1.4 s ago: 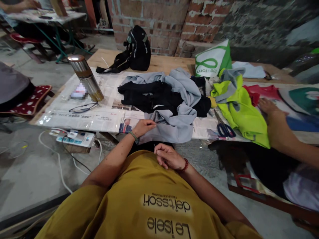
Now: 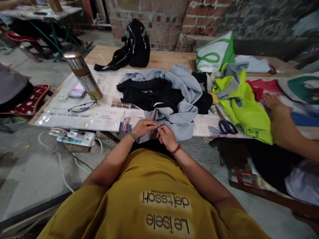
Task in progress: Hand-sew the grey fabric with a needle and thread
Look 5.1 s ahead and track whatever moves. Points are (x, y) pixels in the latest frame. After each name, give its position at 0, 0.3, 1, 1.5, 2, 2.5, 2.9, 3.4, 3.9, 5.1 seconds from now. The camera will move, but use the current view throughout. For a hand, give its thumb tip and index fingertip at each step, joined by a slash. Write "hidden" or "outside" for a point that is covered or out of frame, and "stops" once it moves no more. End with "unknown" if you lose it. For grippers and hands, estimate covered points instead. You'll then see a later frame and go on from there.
grey fabric garment: (180, 118) (180, 118) (186, 115) (182, 117) (183, 117) (189, 111) (180, 121) (180, 120) (181, 120) (183, 116)
sewing needle with thread: (158, 127) (158, 126) (159, 123) (159, 123) (161, 120) (164, 109) (175, 92) (181, 81) (186, 74) (156, 123)
right hand: (158, 128)/(158, 130) (158, 127)/(158, 128) (169, 117)/(166, 117) (159, 123)/(158, 125) (161, 117)/(162, 119) (169, 102)/(171, 105) (182, 81)/(184, 85) (190, 70)/(193, 69) (195, 60)/(198, 61) (161, 125)/(156, 126)

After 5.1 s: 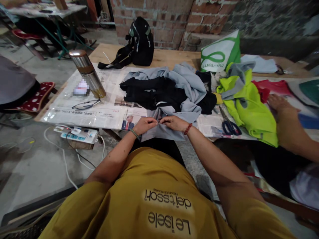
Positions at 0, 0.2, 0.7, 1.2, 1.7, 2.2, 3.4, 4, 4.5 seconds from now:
grey fabric garment: (186, 116) (186, 115) (186, 116) (187, 116) (187, 116) (186, 117) (188, 116) (188, 117) (173, 123)
sewing needle with thread: (159, 122) (159, 122) (158, 122) (158, 121) (158, 119) (159, 119) (158, 121) (159, 119) (176, 110)
right hand: (164, 124)/(159, 125) (164, 124)/(158, 125) (164, 124)/(157, 125) (160, 123)/(158, 122) (158, 120)/(160, 114) (161, 117)/(160, 112) (158, 124)/(156, 125) (161, 116)/(161, 117) (184, 102)/(184, 103)

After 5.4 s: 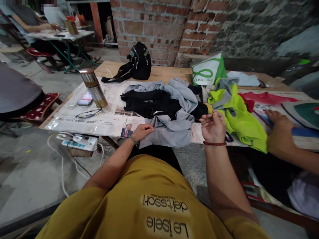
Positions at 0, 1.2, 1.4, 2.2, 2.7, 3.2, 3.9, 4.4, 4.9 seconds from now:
grey fabric garment: (179, 125) (171, 102) (170, 104) (178, 116) (172, 114) (176, 111) (174, 114) stops
sewing needle with thread: (203, 118) hidden hidden hidden hidden hidden (190, 130) (193, 147) (165, 138)
left hand: (154, 129)/(153, 131) (147, 85)/(148, 84) (146, 95)/(148, 95) (148, 136)/(148, 131) (147, 127)/(148, 127) (146, 127)/(153, 126) (151, 127)/(152, 126) stops
right hand: (214, 113)/(215, 112) (187, 77)/(184, 79) (187, 84)/(182, 86) (168, 123)/(166, 124) (170, 120)/(168, 121) (174, 117)/(172, 118) (195, 124)/(193, 122) (211, 141)/(212, 137) (167, 140)/(167, 140)

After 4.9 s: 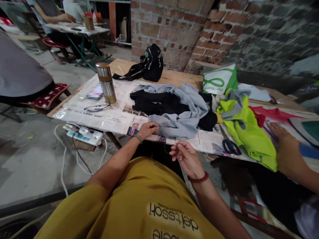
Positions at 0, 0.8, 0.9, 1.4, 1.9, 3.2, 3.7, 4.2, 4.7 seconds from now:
sewing needle with thread: (175, 142) (162, 132) (161, 132) (161, 131) (161, 129) (165, 131) (165, 123) (162, 129) (163, 124)
right hand: (178, 144)/(178, 144) (160, 133)/(161, 136) (160, 133)/(161, 135) (161, 133)/(160, 136) (160, 130)/(160, 133) (168, 128)/(166, 130) (167, 122)/(167, 121) (162, 130)/(161, 130) (163, 123)/(164, 125)

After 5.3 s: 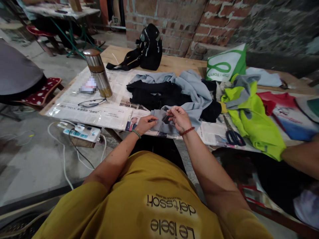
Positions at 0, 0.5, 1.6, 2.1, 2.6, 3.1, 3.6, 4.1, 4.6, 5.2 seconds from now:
grey fabric garment: (191, 112) (180, 119) (180, 119) (186, 113) (186, 114) (187, 113) (186, 114) (192, 113) (185, 114) (185, 114)
sewing needle with thread: (168, 113) (190, 104) (183, 106) (161, 120) (159, 120) (160, 120) (160, 120) (170, 107) (160, 124) (158, 121)
right hand: (171, 107)/(172, 110) (192, 100)/(194, 100) (186, 106)/(185, 105) (164, 122)/(160, 122) (162, 122)/(158, 123) (162, 119)/(164, 115) (157, 117)/(161, 119) (173, 111)/(171, 110) (162, 126)/(159, 124) (159, 123)/(156, 122)

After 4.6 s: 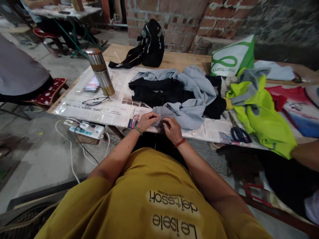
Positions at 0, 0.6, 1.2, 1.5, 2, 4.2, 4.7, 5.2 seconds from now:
sewing needle with thread: (162, 120) (160, 117) (160, 116) (161, 117) (173, 116) stops
right hand: (164, 123)/(161, 121) (160, 119)/(158, 118) (161, 117)/(159, 118) (164, 114)/(165, 116) (178, 108)/(179, 112) (173, 114)/(172, 116) stops

